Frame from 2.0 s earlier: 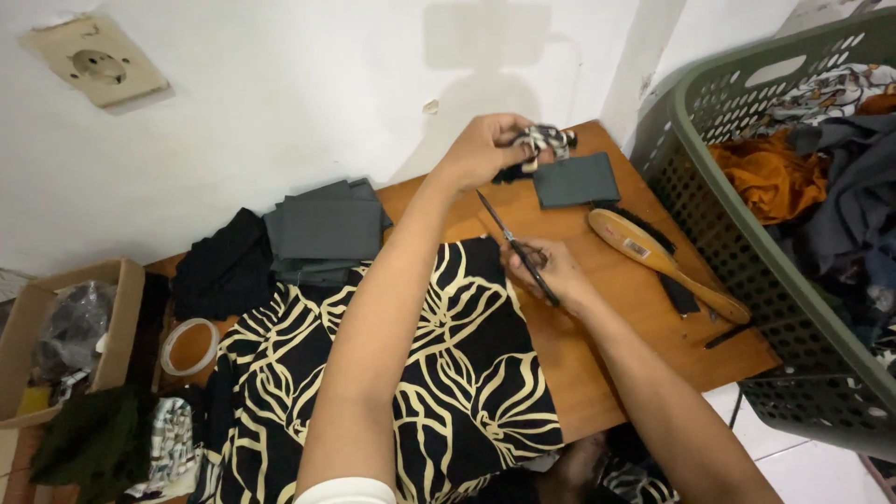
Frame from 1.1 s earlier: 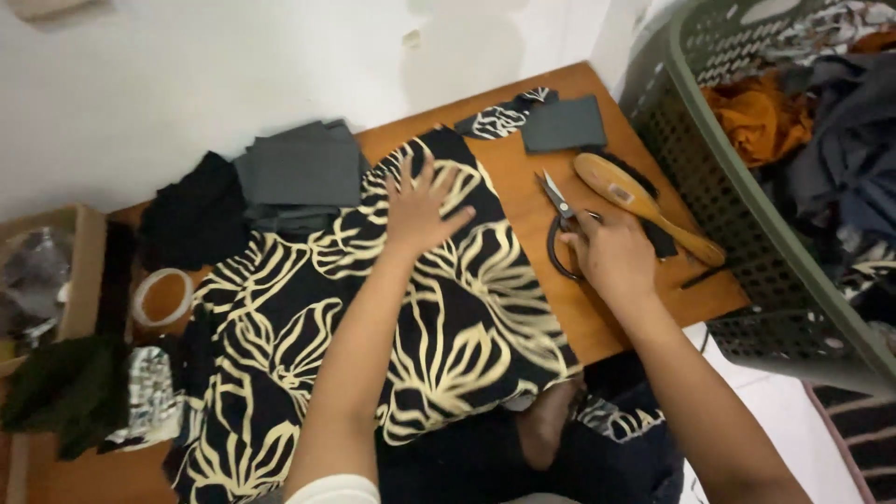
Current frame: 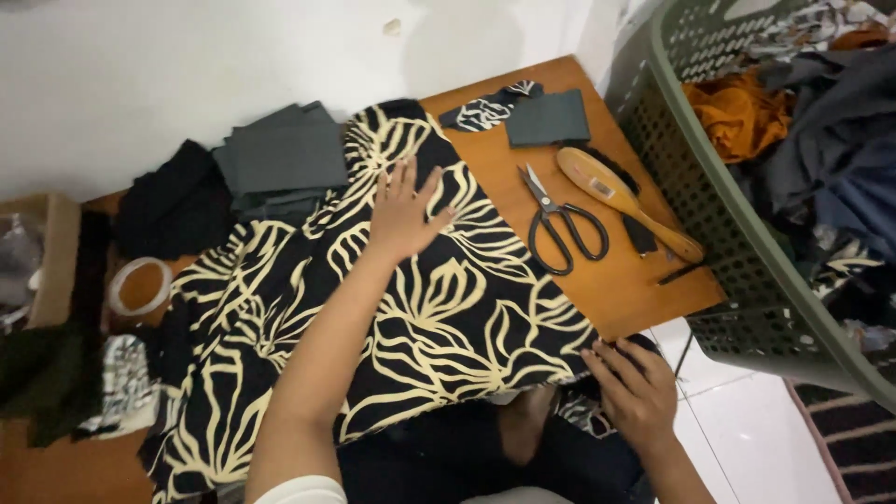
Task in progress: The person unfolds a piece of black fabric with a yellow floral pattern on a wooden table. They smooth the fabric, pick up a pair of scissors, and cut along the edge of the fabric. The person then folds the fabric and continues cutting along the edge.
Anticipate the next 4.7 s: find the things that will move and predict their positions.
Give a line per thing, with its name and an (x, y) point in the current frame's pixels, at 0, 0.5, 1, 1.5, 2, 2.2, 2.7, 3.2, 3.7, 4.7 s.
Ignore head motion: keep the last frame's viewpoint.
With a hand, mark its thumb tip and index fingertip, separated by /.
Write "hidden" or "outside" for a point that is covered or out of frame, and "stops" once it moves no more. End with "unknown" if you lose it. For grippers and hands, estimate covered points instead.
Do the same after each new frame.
black fabric with yellow floral pattern: (385, 315) (355, 323) (329, 312) (345, 305) (312, 312) (326, 314) (349, 301) (344, 296) (340, 301) (354, 300)
black marking pen: (679, 273) (679, 273) (679, 273) (679, 273) (679, 273) (679, 273) (679, 273) (679, 273) (679, 273) (656, 350)
left hand: (456, 206)/(438, 163) (309, 252)/(294, 231) (273, 252)/(253, 226) (263, 217)/(243, 224) (400, 249)/(391, 208) (454, 222)/(438, 176) (426, 166)/(408, 127) (456, 374)/(419, 306) (462, 338)/(440, 276) (106, 439)/(107, 431)
right hand: (606, 373)/(584, 354) (564, 464)/(554, 447) (411, 201)/(417, 173) (408, 151)/(412, 122) (491, 368)/(486, 322) (499, 384)/(494, 333) (543, 369)/(543, 322) (565, 376)/(562, 330) (550, 375)/(544, 330) (677, 347)/(676, 331)

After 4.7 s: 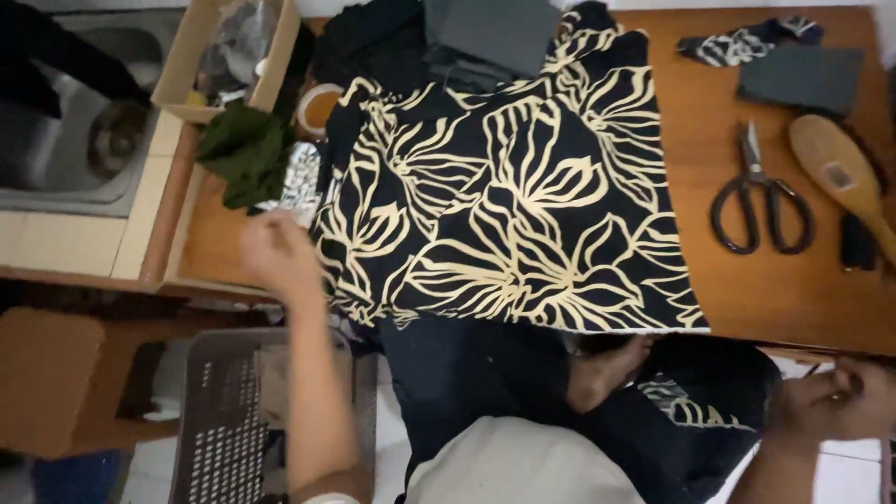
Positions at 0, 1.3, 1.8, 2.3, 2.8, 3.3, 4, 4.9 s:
black fabric with yellow floral pattern: (511, 203) (511, 203) (511, 203) (511, 203) (511, 203) (511, 203) (511, 203) (514, 182)
clear plastic ruler: hidden (229, 312) (623, 274) (687, 205) (658, 176) (666, 183) (665, 198) (678, 184)
black marking pen: (812, 367) (799, 442) (711, 390) (740, 285) hidden hidden hidden hidden
left hand: (285, 217)/(287, 212) (529, 331)/(572, 298) (633, 428)/(647, 428) (670, 229)/(664, 204) (661, 180)/(663, 120) (673, 175)/(674, 117) (671, 195)/(677, 142) (634, 268)/(626, 193)
right hand: (853, 373)/(849, 359) (801, 426)/(795, 417) (665, 378)/(691, 404) (679, 267)/(719, 292) (665, 270)/(690, 254) (678, 336)/(705, 352) (704, 340)/(736, 366) (671, 319)/(703, 323)

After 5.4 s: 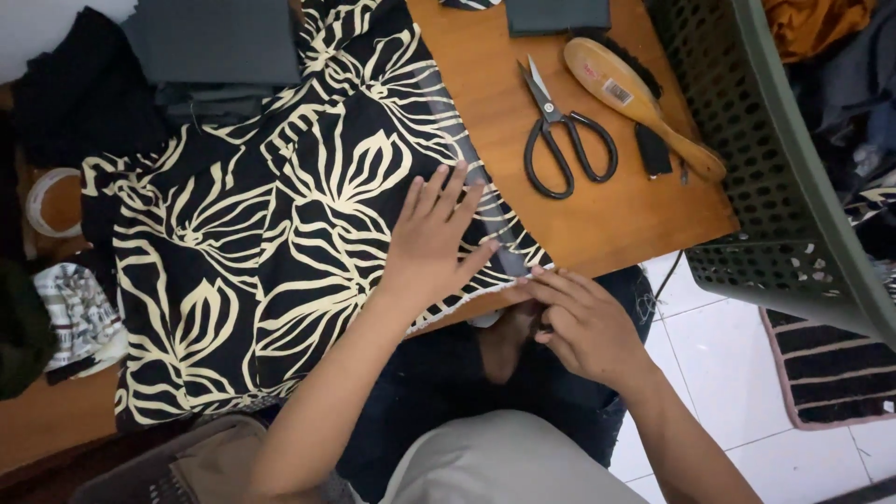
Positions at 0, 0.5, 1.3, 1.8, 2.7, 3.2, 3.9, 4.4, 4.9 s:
left hand: (495, 241)/(480, 184) (502, 253)/(487, 196) (502, 262)/(494, 205) (501, 262)/(494, 206) (503, 262)/(495, 207) (507, 235)/(493, 197) (506, 236)/(495, 191) (502, 237)/(492, 191) (499, 239)/(479, 183)
right hand: (524, 335)/(543, 320) (543, 334)/(559, 325) (527, 326)/(549, 320) (527, 329)/(550, 324) (531, 329)/(551, 325) (531, 327)/(553, 324) (531, 326)/(555, 324) (574, 285)/(575, 274) (511, 191)/(506, 171)

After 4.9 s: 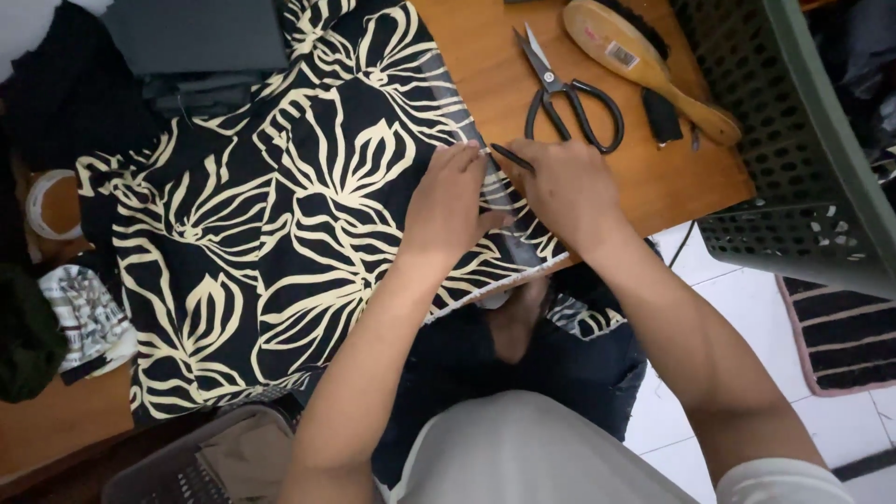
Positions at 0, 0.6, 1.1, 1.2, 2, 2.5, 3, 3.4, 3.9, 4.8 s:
black marking pen: (512, 157) (499, 158) (500, 155) (499, 153) (502, 161) (505, 173) (535, 227) (569, 263) (527, 206) (524, 206)
left hand: (506, 219)/(483, 162) (507, 223)/(484, 163) (509, 225)/(484, 162) (509, 224)/(484, 162) (508, 222)/(485, 161) (508, 222)/(486, 162) (509, 221)/(489, 163) (517, 218)/(487, 166) (522, 237)/(485, 159) (518, 237)/(485, 161)
right hand: (517, 168)/(510, 147) (512, 155)/(509, 163) (512, 149)/(519, 173) (511, 146)/(519, 172) (521, 158)/(514, 180) (530, 178)/(530, 201) (559, 236)/(562, 250) (592, 288)/(579, 280) (551, 222)/(530, 217) (540, 226)/(542, 233)

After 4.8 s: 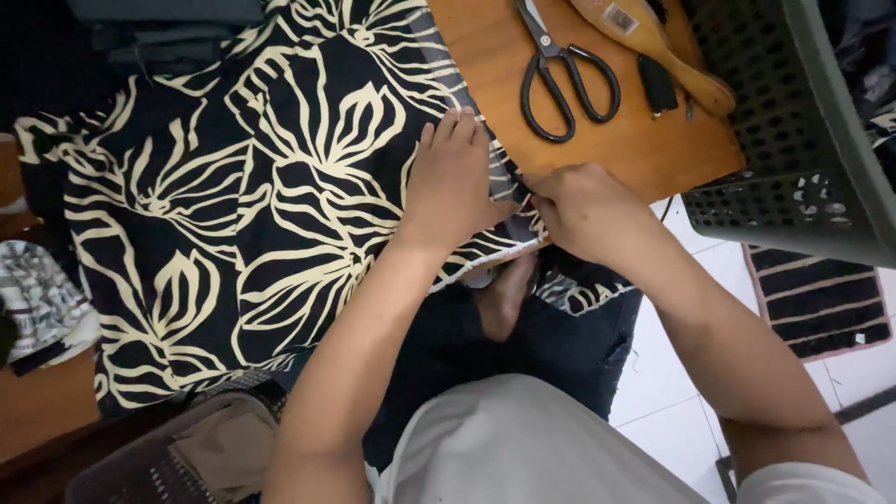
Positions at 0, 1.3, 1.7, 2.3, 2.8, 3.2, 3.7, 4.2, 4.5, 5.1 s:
black fabric with yellow floral pattern: (291, 190) (289, 205) (283, 205) (272, 212) (272, 212) (280, 224) (294, 268) (298, 242) (303, 230) (302, 256)
clear plastic ruler: (472, 123) (457, 181) (511, 171) (524, 168) (605, 261) (594, 337) hidden hidden hidden hidden
black marking pen: (522, 179) (588, 256) (653, 249) (593, 241) (645, 324) (675, 372) hidden hidden hidden hidden
left hand: (515, 211)/(481, 131) (439, 276)/(404, 215) (398, 291)/(364, 220) (408, 323)/(374, 238) (494, 353)/(477, 309) (463, 308)/(457, 284) (452, 326)/(465, 330) (489, 324)/(500, 321) (497, 313)/(485, 284) (525, 336)/(509, 310)
right hand: (538, 199)/(540, 207) (547, 266)/(549, 244) (593, 243)/(595, 239) (580, 258)/(558, 285) (581, 348)/(563, 357) (668, 398)/(664, 413) (490, 297)/(488, 301) (531, 224)/(537, 228) (557, 327)/(570, 337) (549, 129)/(565, 90)

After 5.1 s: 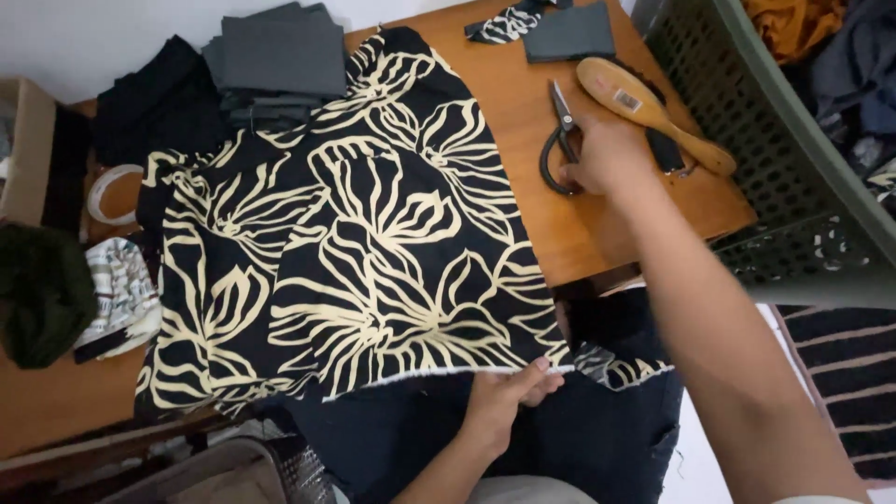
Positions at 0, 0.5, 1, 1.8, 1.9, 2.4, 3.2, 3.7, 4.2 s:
black fabric with yellow floral pattern: (350, 245) (353, 257) (364, 286) (375, 289) (376, 291) (377, 287) (376, 291) (381, 294) (384, 298)
black-handled scissors: (567, 133) (629, 396) (577, 447) (579, 452) (577, 447) (574, 442) (575, 442) (571, 441) (578, 443)
left hand: (547, 361)/(531, 343) (545, 370)/(545, 365) (536, 373)/(545, 393) (550, 387)/(549, 392) (553, 384)/(551, 397) (553, 387)/(550, 396) (553, 390)/(547, 397) (555, 391)/(549, 400) (560, 396)/(554, 406)
right hand: (565, 175)/(578, 145) (650, 411)/(608, 363) outside/(554, 419) outside/(553, 430) outside/(551, 425) (600, 502)/(553, 415) (592, 498)/(551, 438) (572, 481)/(553, 427) (602, 485)/(549, 425)

